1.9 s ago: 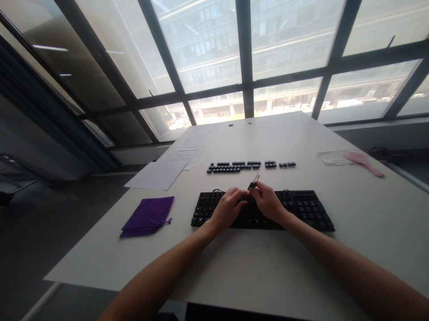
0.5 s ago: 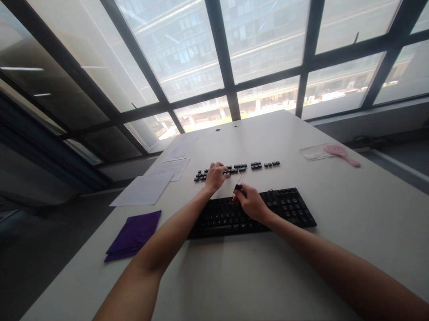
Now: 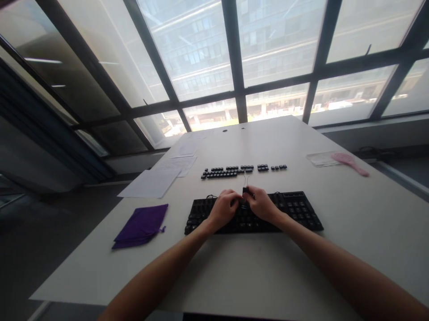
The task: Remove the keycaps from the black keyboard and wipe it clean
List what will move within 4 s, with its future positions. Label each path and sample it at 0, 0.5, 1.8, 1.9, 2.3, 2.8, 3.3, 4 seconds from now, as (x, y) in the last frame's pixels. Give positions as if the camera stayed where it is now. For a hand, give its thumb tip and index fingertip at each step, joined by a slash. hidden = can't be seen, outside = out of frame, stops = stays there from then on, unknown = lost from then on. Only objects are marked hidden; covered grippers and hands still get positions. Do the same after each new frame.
wire keycap puller with black handle: (245, 190) (241, 199) (265, 177) (265, 177) (265, 177) (264, 178) (255, 183) (247, 197)
small black keycap: hidden hidden (234, 182) (237, 179) (241, 176) (237, 173) stops
left hand: (238, 200)/(244, 200) (243, 212)/(245, 209) (235, 183)/(236, 179) (239, 180)/(239, 178) (242, 177)/(243, 177) (238, 174)/(239, 173) (238, 191)/(245, 191) (252, 213)/(249, 208)
right hand: (245, 194)/(246, 200) (244, 202)/(245, 208) (260, 176)/(259, 182) (260, 175)/(259, 182) (260, 176)/(258, 183) (260, 176)/(258, 183) (251, 186)/(252, 192) (249, 202)/(249, 208)

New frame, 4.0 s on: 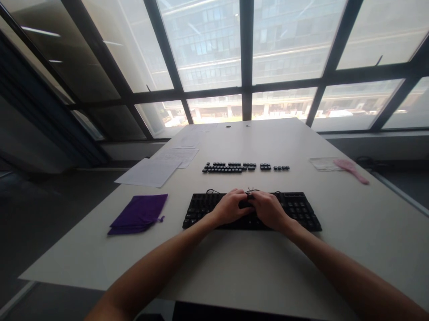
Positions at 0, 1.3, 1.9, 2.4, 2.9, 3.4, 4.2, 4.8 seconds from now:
wire keycap puller with black handle: (250, 194) (261, 185) (263, 184) (264, 184) (266, 183) (255, 194) (264, 186) (262, 187)
small black keycap: hidden (252, 196) (246, 176) (244, 171) (245, 170) stops
left hand: (253, 211)/(251, 205) (249, 201)/(253, 200) (247, 178)/(247, 179) (246, 172)/(245, 172) (250, 179)/(252, 180) (252, 203)/(254, 205) (256, 201)/(257, 197) (255, 201)/(259, 197)
right hand: (251, 200)/(250, 205) (256, 187)/(256, 192) (259, 185)/(258, 191) (260, 185)/(258, 190) (262, 186)/(262, 192) (257, 198)/(256, 203) (261, 189)/(260, 193) (259, 190)/(260, 196)

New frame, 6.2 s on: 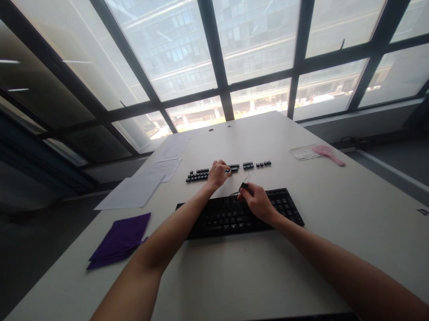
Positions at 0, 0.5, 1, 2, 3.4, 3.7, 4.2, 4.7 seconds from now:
wire keycap puller with black handle: (244, 185) (244, 190) (248, 197) stops
wide black keycap: hidden hidden hidden hidden (244, 205) (242, 205) (236, 201) (237, 201)
left hand: (230, 173)/(232, 170) (238, 201)/(243, 201) (244, 209)/(246, 206) (247, 210)/(247, 205) (244, 210)/(247, 207) (242, 206)/(244, 205) (246, 207)/(242, 198) (243, 204)/(245, 198)
right hand: (240, 189)/(240, 195) (243, 194)/(246, 200) (247, 201)/(246, 206) (250, 200)/(245, 205) (248, 200)/(247, 206) (248, 199)/(245, 204) (245, 197)/(243, 201) (249, 196)/(243, 200)

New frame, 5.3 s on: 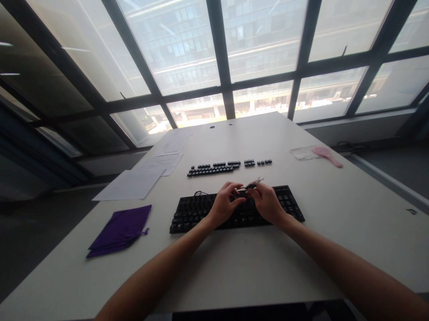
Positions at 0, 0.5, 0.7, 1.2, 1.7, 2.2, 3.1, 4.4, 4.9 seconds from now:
wire keycap puller with black handle: (251, 185) (252, 185) (255, 182) (256, 182) (260, 179) (259, 180) (264, 176) stops
wide black keycap: (237, 193) (239, 196) (239, 196) (236, 195) (232, 191) (234, 194) (229, 189) (236, 167) (236, 167)
left hand: (246, 199)/(244, 188) (243, 198)/(244, 194) (243, 197)/(245, 192) (242, 196)/(242, 193) (239, 192)/(239, 187) (241, 195)/(239, 195) (236, 191)/(237, 190) (237, 170)/(238, 169) (247, 178)/(249, 179)
right hand: (250, 188)/(246, 189) (249, 189)/(248, 193) (252, 185)/(251, 190) (250, 184)/(251, 187) (254, 180)/(254, 184) (253, 181)/(254, 186) (259, 176)/(259, 182) (260, 176)/(259, 182) (263, 178)/(264, 182)

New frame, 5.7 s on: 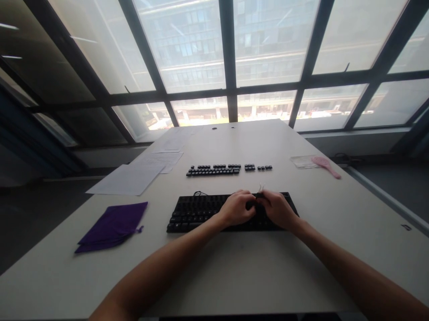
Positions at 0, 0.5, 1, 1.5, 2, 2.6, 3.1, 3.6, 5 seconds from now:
wire keycap puller with black handle: (259, 195) (266, 189) (269, 185) (269, 185) (272, 185) (264, 196) (264, 194) (268, 187) (270, 186)
small black keycap: hidden (259, 199) (251, 190) (248, 171) stops
small black keycap: hidden hidden hidden hidden hidden hidden hidden (259, 195) (250, 183)
left hand: (255, 208)/(257, 206) (258, 205)/(260, 199) (252, 191)/(254, 188) (248, 173)/(249, 173) (252, 177)/(254, 177) (253, 200)/(258, 201) (262, 209)/(261, 205) (259, 203)/(261, 193) (252, 183)/(253, 183)
right hand: (260, 199)/(259, 205) (263, 193)/(262, 196) (265, 187)/(264, 191) (265, 188)/(264, 192) (270, 190)/(269, 195) (265, 199)/(263, 204) (265, 197)/(264, 203) (264, 191)/(263, 193) (266, 190)/(265, 194)

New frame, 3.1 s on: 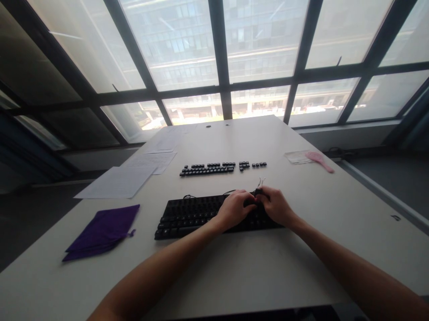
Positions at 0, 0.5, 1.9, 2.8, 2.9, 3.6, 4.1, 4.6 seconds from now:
wire keycap puller with black handle: (257, 192) (262, 184) (263, 183) (266, 182) (269, 180) (260, 191) stops
small black keycap: hidden (252, 193) (244, 181) (245, 167) stops
left hand: (256, 207)/(256, 202) (253, 200)/(255, 191) (246, 181)/(247, 180) (246, 167)/(246, 167) (246, 168)/(247, 169) (250, 196)/(256, 197) (254, 201)/(258, 199) (251, 204)/(258, 200)
right hand: (259, 194)/(258, 200) (258, 188)/(257, 190) (259, 187)/(259, 192) (262, 184)/(261, 189) (264, 184)/(264, 188) (261, 195)/(259, 199) stops

